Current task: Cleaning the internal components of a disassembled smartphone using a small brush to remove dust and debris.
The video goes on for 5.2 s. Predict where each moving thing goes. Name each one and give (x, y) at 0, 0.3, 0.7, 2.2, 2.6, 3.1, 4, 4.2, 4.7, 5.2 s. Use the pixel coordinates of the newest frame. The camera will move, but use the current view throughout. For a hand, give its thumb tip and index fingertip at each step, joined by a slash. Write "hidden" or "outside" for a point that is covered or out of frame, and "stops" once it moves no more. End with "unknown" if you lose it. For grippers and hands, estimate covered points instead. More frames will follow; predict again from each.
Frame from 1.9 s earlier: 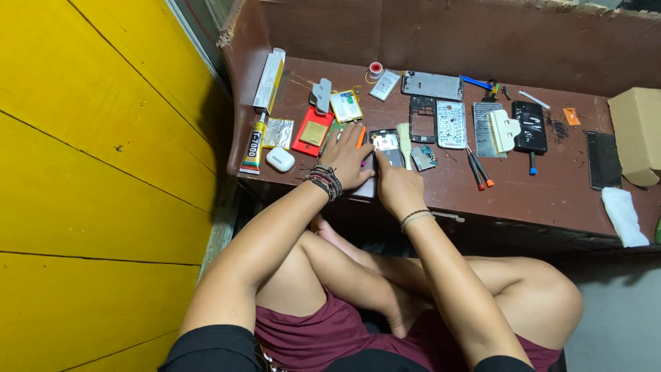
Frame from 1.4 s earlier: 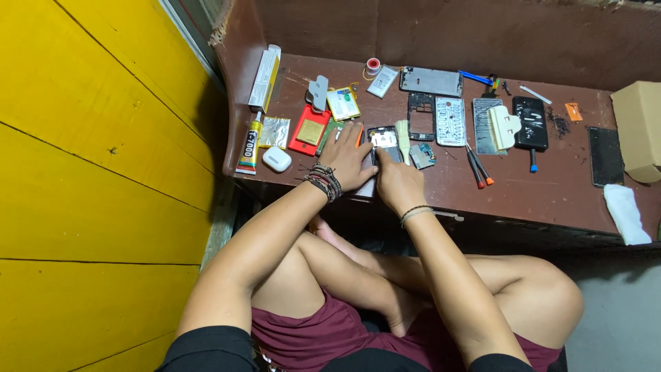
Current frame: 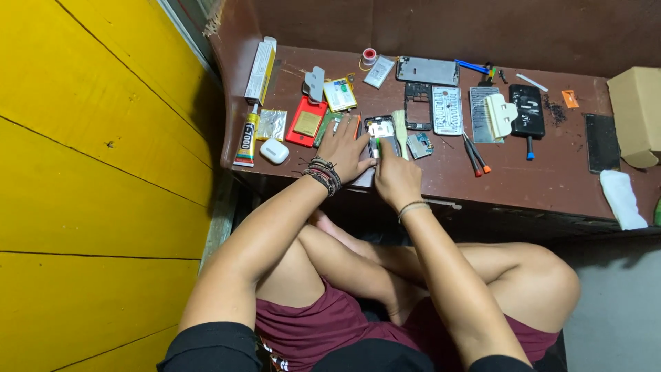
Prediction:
small green and black cleaning tool: (378, 147) (377, 145) (376, 148) (381, 157) (380, 148) (379, 152) (377, 160) hidden hidden hidden
right hand: (382, 162)/(382, 141) (390, 156)/(381, 147) (385, 152)/(377, 144) (394, 168)/(384, 154) (392, 161)/(383, 146) (390, 167)/(383, 154) (384, 170)/(381, 165) (386, 166)/(381, 161) (395, 163)/(390, 161) (395, 166)/(393, 162)

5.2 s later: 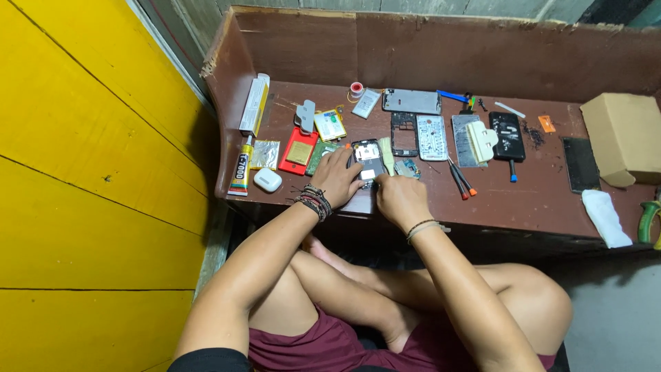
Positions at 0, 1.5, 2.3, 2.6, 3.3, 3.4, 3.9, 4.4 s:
right hand: (384, 190)/(382, 187) (388, 184)/(384, 178) (390, 183)/(387, 178) (392, 187)/(388, 183) (385, 172)/(380, 165) stops

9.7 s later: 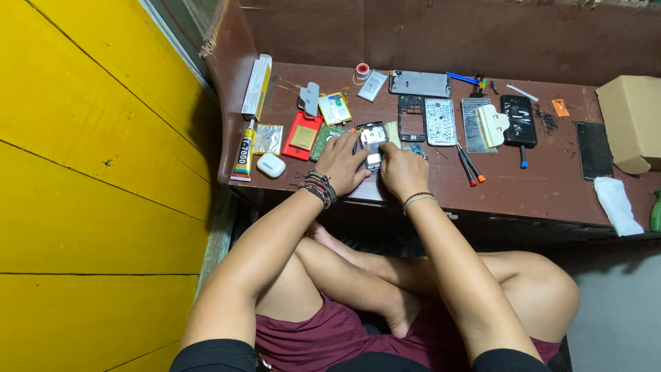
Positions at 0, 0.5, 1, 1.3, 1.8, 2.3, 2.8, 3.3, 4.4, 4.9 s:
small green and black cleaning tool: hidden hidden hidden hidden hidden hidden hidden hidden (379, 171) (393, 166)
right hand: (390, 156)/(383, 149) (390, 156)/(385, 150) (388, 157)/(383, 150) (382, 156)/(376, 150) (380, 157)/(374, 151) (377, 156)/(371, 150) (373, 159)/(368, 152) (377, 168)/(371, 163) (388, 160)/(376, 161) (400, 154)/(390, 159)

